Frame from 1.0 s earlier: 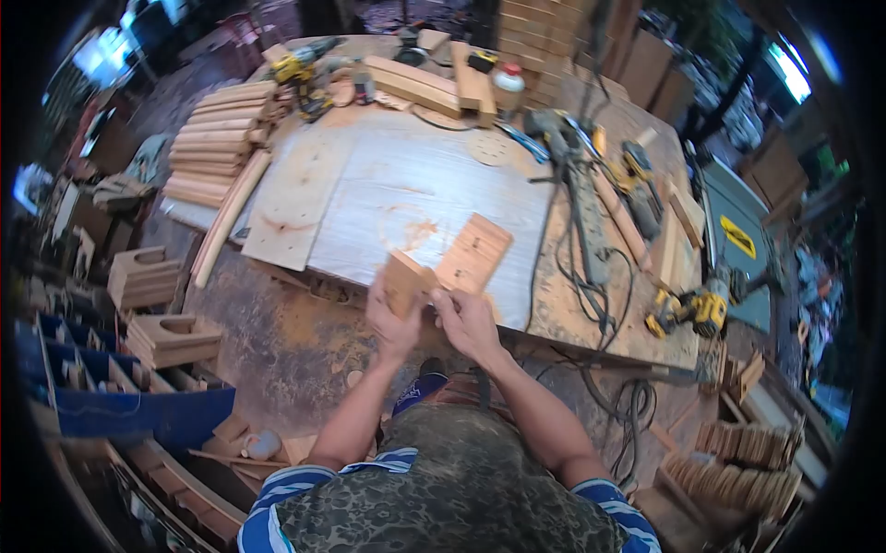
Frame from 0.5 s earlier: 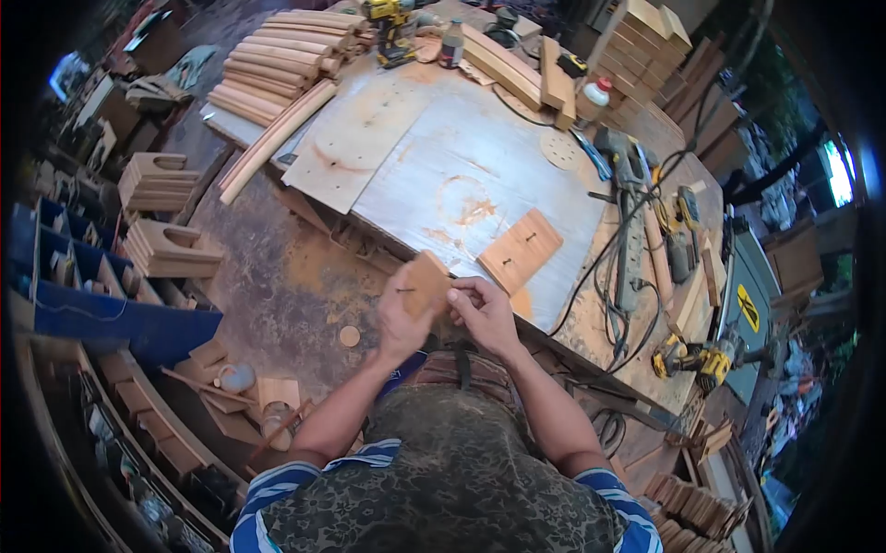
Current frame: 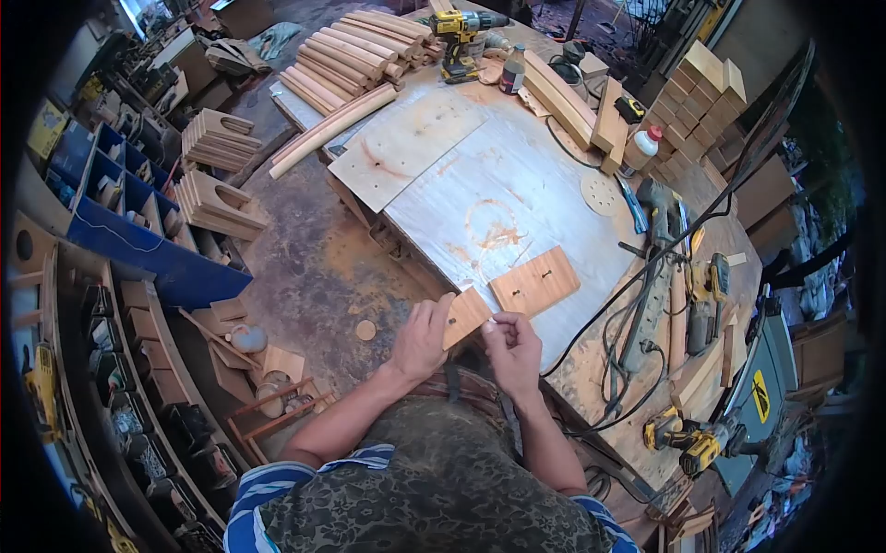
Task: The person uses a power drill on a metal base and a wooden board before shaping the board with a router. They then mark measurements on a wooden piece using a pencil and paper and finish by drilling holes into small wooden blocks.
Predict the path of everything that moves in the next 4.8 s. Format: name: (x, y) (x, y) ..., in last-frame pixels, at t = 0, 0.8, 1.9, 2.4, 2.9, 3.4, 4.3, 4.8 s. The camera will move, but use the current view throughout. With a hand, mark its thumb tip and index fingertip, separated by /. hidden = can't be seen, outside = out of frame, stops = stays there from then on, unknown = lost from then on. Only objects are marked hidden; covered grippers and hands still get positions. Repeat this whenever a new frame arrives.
small wooden block pieces with one screw: (465, 315) (472, 265) (447, 208) (328, 279) (383, 303) hidden hidden hidden
wooden block with two screws: (534, 283) (534, 283) (537, 280) (409, 299) (437, 297) hidden hidden hidden
pale rectangular plywood board with holes: (406, 147) (406, 147) (406, 147) (406, 147) (406, 147) (406, 147) (298, 212) (139, 248)
left hand: (449, 336)/(450, 291) (448, 280)/(461, 250) (442, 225)/(443, 193) (333, 286)/(324, 271) (395, 310)/(380, 298) (350, 254)/(350, 259) (238, 267)/(242, 257) (170, 304)/(166, 301)
right hand: (487, 325)/(489, 320) (460, 279)/(473, 293) (514, 282)/(522, 282) (401, 291)/(401, 285) (433, 306)/(439, 299) (468, 387)/(474, 377) (362, 236)/(364, 232) (220, 211)/(220, 212)

